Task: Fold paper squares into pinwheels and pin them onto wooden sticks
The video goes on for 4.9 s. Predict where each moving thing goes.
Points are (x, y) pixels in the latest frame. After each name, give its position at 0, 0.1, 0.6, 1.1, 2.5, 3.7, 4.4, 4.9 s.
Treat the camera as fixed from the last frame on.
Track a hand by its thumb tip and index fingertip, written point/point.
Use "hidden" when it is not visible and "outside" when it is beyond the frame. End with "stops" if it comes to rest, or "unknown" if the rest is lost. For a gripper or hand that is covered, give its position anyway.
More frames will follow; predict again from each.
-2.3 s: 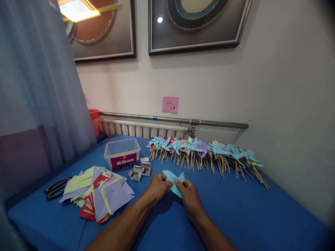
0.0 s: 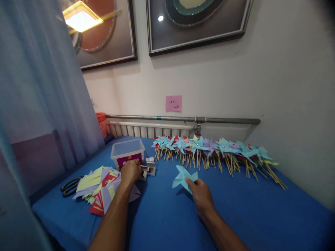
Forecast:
left hand: (138, 164)/(139, 167) (138, 168)/(139, 170) (141, 178)/(144, 180) (144, 179)/(146, 180) (165, 188)/(165, 191) (168, 189)/(169, 190) (165, 182)/(166, 185) (173, 177)/(176, 179)
right hand: (184, 176)/(184, 180) (184, 176)/(184, 180) (183, 177)/(182, 181) (183, 177)/(182, 180) (185, 176)/(184, 178) (188, 176)/(187, 179) (187, 176)/(184, 177) (182, 175)/(181, 174)

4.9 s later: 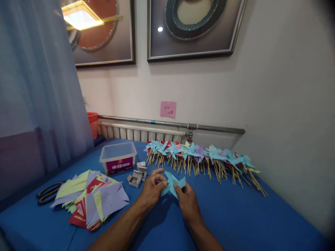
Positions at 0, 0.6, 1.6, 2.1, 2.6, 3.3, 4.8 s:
light blue paper pinwheel: (173, 185) (172, 185) (172, 187) (172, 188) (170, 187) (170, 188) (168, 191)
right hand: (173, 181)/(172, 180) (170, 182)/(168, 180) (169, 184)/(168, 186) (168, 184)/(168, 186) (170, 182)/(169, 184) (168, 186)/(169, 184) (168, 186)/(166, 185)

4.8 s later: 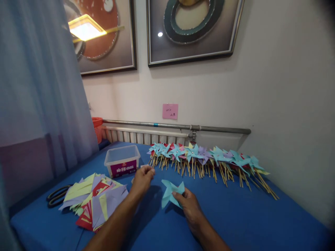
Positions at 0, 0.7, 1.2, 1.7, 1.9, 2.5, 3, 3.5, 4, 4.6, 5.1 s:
light blue paper pinwheel: (172, 193) (169, 195) (169, 195) (179, 186) stops
thin wooden stick: hidden hidden hidden (155, 167) (160, 171) (169, 190) hidden hidden hidden hidden hidden
right hand: (171, 188)/(170, 188) (170, 192)/(169, 191) (169, 191)/(168, 189) (179, 184)/(179, 184) (178, 183)/(179, 184) (177, 185)/(179, 185) stops

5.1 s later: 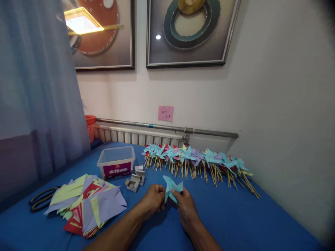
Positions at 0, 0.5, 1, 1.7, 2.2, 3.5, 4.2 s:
light blue paper pinwheel: (172, 189) (172, 188) (173, 188) (161, 171) (161, 172) (196, 158) (200, 157)
thin wooden stick: hidden hidden (162, 210) (160, 192) (162, 191) (198, 171) (200, 170)
left hand: (169, 193)/(167, 197) (169, 194)/(167, 198) (171, 198)/(165, 201) (165, 180)/(159, 184) (166, 180)/(160, 185) (169, 192)/(165, 195) (170, 194)/(165, 196)
right hand: (171, 187)/(171, 187) (170, 187)/(171, 187) (173, 186)/(173, 184) (164, 192)/(166, 199) (162, 199)/(162, 204) (200, 175)/(197, 178) (201, 175)/(199, 178)

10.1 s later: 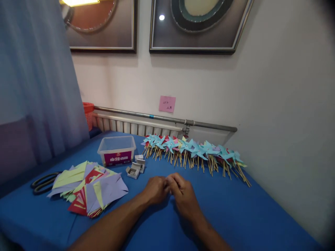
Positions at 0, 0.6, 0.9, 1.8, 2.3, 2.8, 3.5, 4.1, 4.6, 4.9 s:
lavender paper square: (107, 190) (107, 190) (107, 190) (120, 163) (168, 170) (174, 175) (169, 177) (171, 178) (170, 181) (170, 181)
left hand: (171, 187)/(172, 191) (164, 185)/(164, 187) (162, 187)/(161, 187) (128, 160)/(128, 163) (163, 172)/(166, 176) (168, 179)/(171, 181) (166, 172)/(159, 173) (168, 174)/(162, 175) (166, 171)/(161, 171) (165, 171)/(161, 172)
right hand: (168, 176)/(165, 186) (165, 182)/(163, 185) (165, 182)/(164, 187) (166, 179)/(165, 183) (171, 174)/(167, 178) unknown

